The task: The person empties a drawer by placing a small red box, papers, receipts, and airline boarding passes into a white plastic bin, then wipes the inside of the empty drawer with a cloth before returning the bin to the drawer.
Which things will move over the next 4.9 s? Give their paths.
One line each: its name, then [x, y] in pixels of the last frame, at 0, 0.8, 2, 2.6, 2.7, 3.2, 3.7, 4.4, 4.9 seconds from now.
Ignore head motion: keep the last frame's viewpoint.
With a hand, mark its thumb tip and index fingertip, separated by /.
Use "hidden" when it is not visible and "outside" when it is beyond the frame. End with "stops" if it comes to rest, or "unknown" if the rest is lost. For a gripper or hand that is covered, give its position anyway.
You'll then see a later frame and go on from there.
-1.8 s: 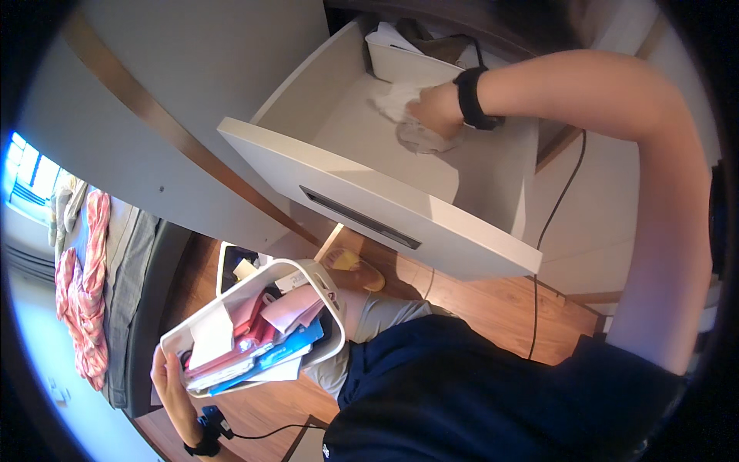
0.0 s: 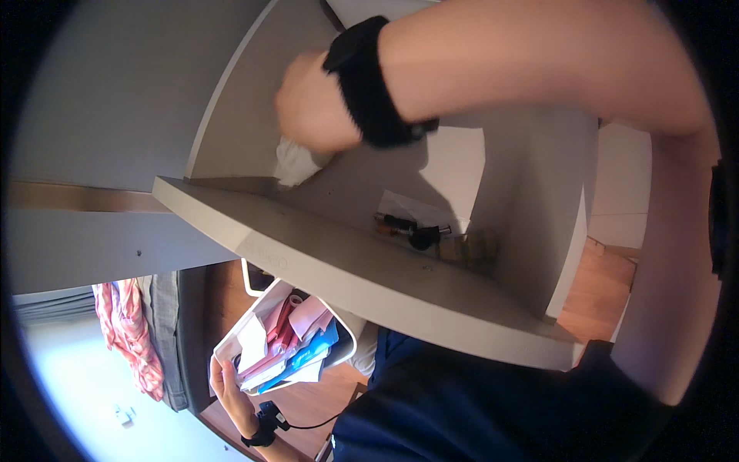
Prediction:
white plastic bin of papers: [286, 337] [274, 362] [308, 314] [309, 327] [311, 325] [315, 318] [319, 320] [329, 311] [321, 312]
crumpled white cloth: [297, 162] [248, 95] stops
bunch of black keys and battery: [412, 231] [413, 229] [113, 314] [233, 279] [250, 275] [330, 254] [354, 258] [340, 283] [330, 282]
folded yellow-green banknote: [469, 248] [469, 248] hidden hidden hidden hidden hidden hidden [269, 48]
left hand: [224, 356]/[227, 346] [224, 365]/[227, 354] [265, 358]/[264, 344] [281, 380]/[277, 366] [282, 381]/[279, 366] [278, 379]/[275, 364] [260, 373]/[257, 357] [256, 372]/[257, 357] [256, 367]/[257, 354]
right hand: [336, 124]/[324, 120] [393, 190]/[378, 190] [67, 278]/[60, 258] [206, 285]/[205, 293] [216, 276]/[216, 284] [159, 209]/[147, 225] [364, 23]/[343, 21] [400, 113]/[370, 116] [269, 27]/[288, 31]

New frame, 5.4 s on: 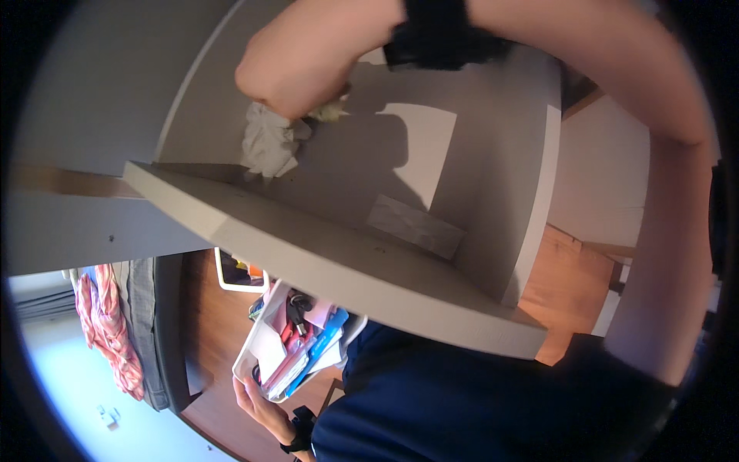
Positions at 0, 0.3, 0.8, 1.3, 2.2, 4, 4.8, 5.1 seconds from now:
white plastic bin of papers: [296, 341] [272, 364] [293, 338] [309, 312] [328, 314] [324, 313] [308, 307] [306, 314]
crumpled white cloth: [271, 141] [271, 141] [271, 141] [271, 141] [271, 141] [271, 141] [271, 141] [274, 89]
bunch of black keys and battery: [298, 310] [297, 308] [294, 306] [309, 278] [343, 275] [315, 275] [309, 273] [305, 279]
folded yellow-green banknote: [329, 110] hidden hidden hidden hidden [324, 241] [327, 244] [321, 249]
white paper receipt: [416, 225] [416, 225] [416, 225] [370, 247] [161, 335] hidden hidden hidden
left hand: [246, 374]/[244, 359] [242, 379]/[235, 364] [245, 379]/[243, 364] [256, 370]/[254, 355] [255, 369]/[254, 351] [286, 385]/[281, 369] [263, 370]/[262, 354] [256, 375]/[256, 360]
right hand: [313, 97]/[314, 93] [295, 131]/[276, 86] [365, 205]/[343, 179] [392, 167]/[373, 156] [150, 267]/[202, 248] [159, 284]/[136, 259] unknown

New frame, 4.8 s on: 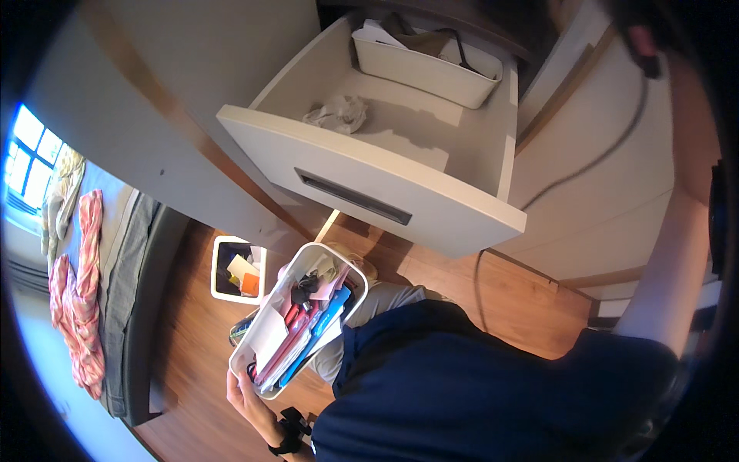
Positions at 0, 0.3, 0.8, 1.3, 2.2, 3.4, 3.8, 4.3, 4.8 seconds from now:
crumpled white cloth: [338, 114] [317, 134] [329, 117] [366, 137] [450, 190] [403, 142] [446, 167] [458, 168] [447, 153]
bunch of black keys and battery: [304, 290] [299, 296] [295, 301] [293, 301] [295, 296] stops
folded yellow-green banknote: [324, 269] [318, 273] [314, 280] [312, 280] [315, 276] [327, 281] [320, 280] stops
left hand: [241, 366]/[243, 353] [233, 370]/[236, 358] [237, 378]/[238, 364] [232, 376]/[233, 364] [228, 373]/[230, 359] [227, 365]/[231, 355] [230, 373]/[232, 362] [230, 372]/[232, 359] [222, 368]/[225, 356]

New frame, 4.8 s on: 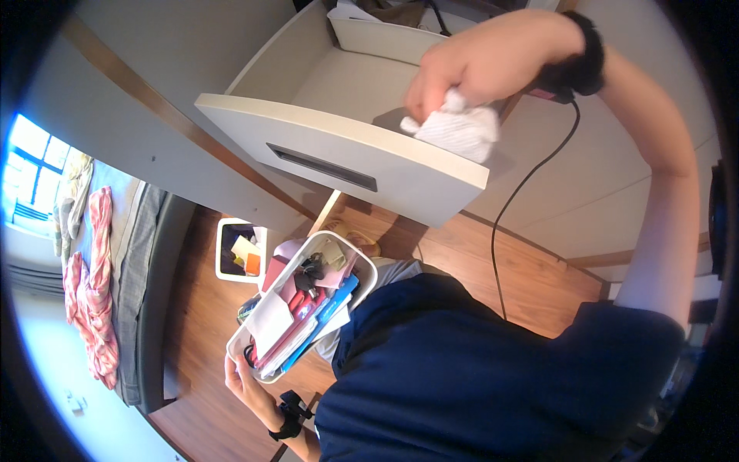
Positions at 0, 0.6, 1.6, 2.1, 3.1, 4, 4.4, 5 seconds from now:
white plastic bin of papers: [300, 306] [285, 310] [237, 322] [296, 310] [291, 308] [222, 144] [339, 56] [348, 150]
crumpled white cloth: [457, 129] [473, 135] [527, 57] [390, 64] hidden [599, 134] [583, 156] [567, 153]
bunch of black keys and battery: [309, 273] [291, 278] [227, 299] [301, 281] [289, 280] [225, 101] [431, 33] [440, 150]
folded yellow-green banknote: [330, 253] [310, 257] [319, 260] [324, 262] [307, 256] [283, 64] [473, 42] [449, 163]
left hand: [236, 352]/[239, 339] [228, 357]/[227, 342] [198, 380]/[193, 363] [233, 360]/[235, 346] [237, 363]/[237, 349] [89, 295]/[74, 261] [215, 22]/[217, 32] [263, 88]/[265, 74]
right hand: [473, 116]/[448, 134] [488, 151]/[451, 132] [553, 71]/[535, 18] [384, 53]/[388, 49] [377, 152]/[361, 148] [620, 97]/[586, 76] [612, 126]/[559, 117] [594, 118]/[547, 122]

